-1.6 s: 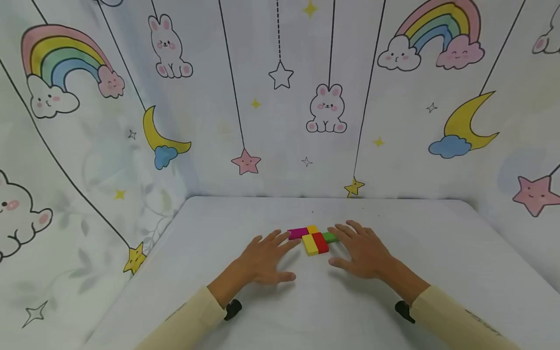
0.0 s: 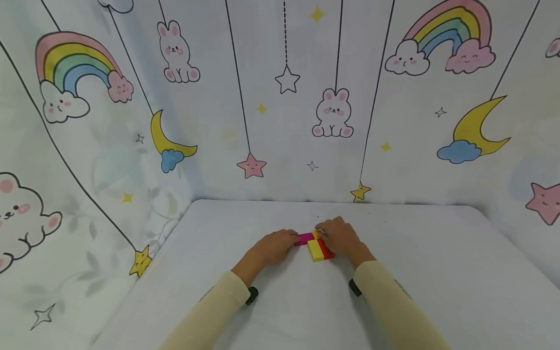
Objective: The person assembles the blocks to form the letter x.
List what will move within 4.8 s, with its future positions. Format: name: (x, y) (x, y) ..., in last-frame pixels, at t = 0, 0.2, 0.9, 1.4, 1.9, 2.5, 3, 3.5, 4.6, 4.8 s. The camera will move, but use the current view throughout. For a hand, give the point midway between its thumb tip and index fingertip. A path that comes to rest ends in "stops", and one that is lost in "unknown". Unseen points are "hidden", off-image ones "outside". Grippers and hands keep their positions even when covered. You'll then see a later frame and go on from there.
small yellow square block: (316, 234) (316, 234) (316, 234) (319, 232) (322, 230) (325, 229) (325, 234) (322, 246) (324, 281) (324, 284)
right hand: (319, 235) (318, 235) (318, 235) (319, 232) (322, 231) (326, 228) (327, 235) (324, 246) (324, 281) (324, 284)

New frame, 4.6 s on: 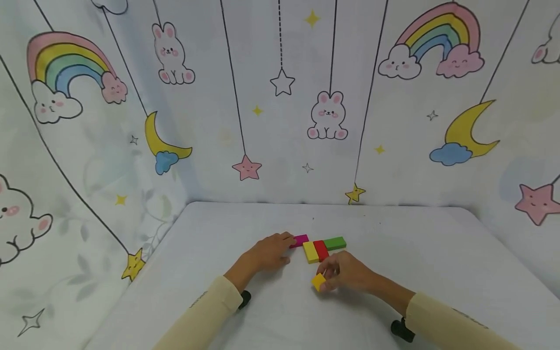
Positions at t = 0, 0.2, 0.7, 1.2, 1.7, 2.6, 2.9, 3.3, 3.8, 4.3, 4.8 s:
right hand: (319, 282) (319, 285) (320, 289) (321, 290) (319, 280) (338, 243) (336, 243) (335, 245) (336, 246) stops

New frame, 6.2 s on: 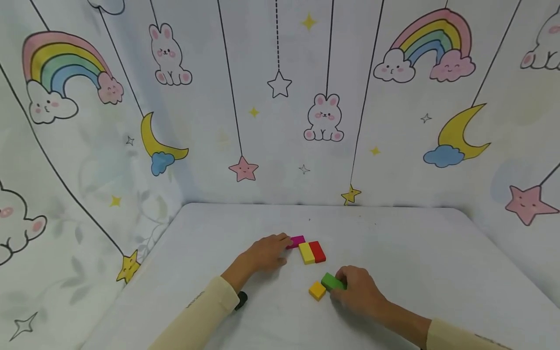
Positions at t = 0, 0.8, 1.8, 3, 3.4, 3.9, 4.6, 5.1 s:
green rectangular block: (333, 283) (337, 294) (327, 302) stops
right hand: (335, 288) (340, 299) (329, 310) (332, 285) (326, 270) (322, 256) (318, 257) (323, 257)

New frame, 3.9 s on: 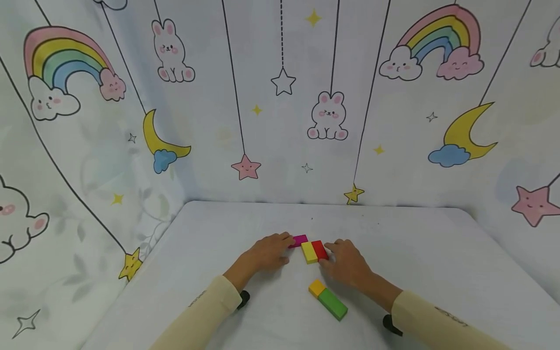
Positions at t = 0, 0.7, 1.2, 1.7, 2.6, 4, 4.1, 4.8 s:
red rectangular block: (319, 250) (319, 249) (321, 249) (323, 250) (321, 251) (302, 278) (302, 281) (301, 293)
right hand: (325, 256) (321, 257) (326, 257) (329, 258) (326, 254) (308, 278) (308, 280) (307, 291)

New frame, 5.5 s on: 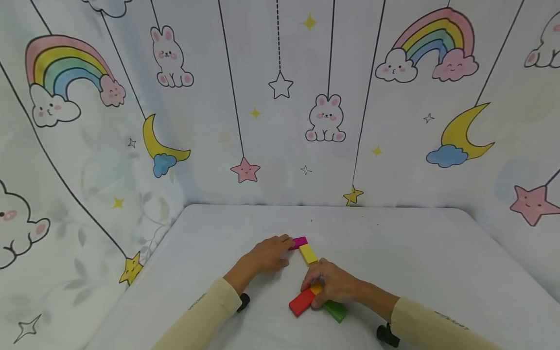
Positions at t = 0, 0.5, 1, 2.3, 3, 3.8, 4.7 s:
right hand: (307, 299) (308, 300) (306, 301) (309, 295) (318, 290) (318, 294) (319, 295)

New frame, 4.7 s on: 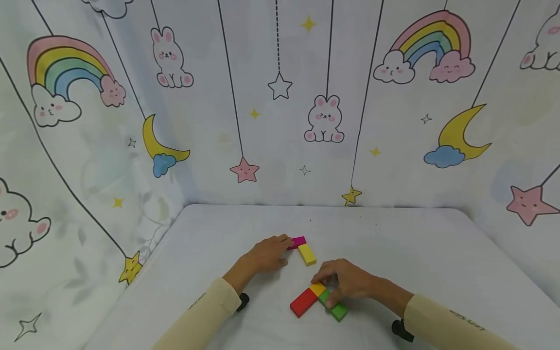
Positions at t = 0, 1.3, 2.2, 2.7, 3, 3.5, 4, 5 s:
yellow rectangular block: (307, 254) (307, 254) (308, 257) (308, 258) (308, 258) (310, 258) (313, 265) (322, 274)
right hand: (317, 295) (321, 255) (307, 261) (308, 261) (309, 261) (311, 260) (316, 269) (324, 275)

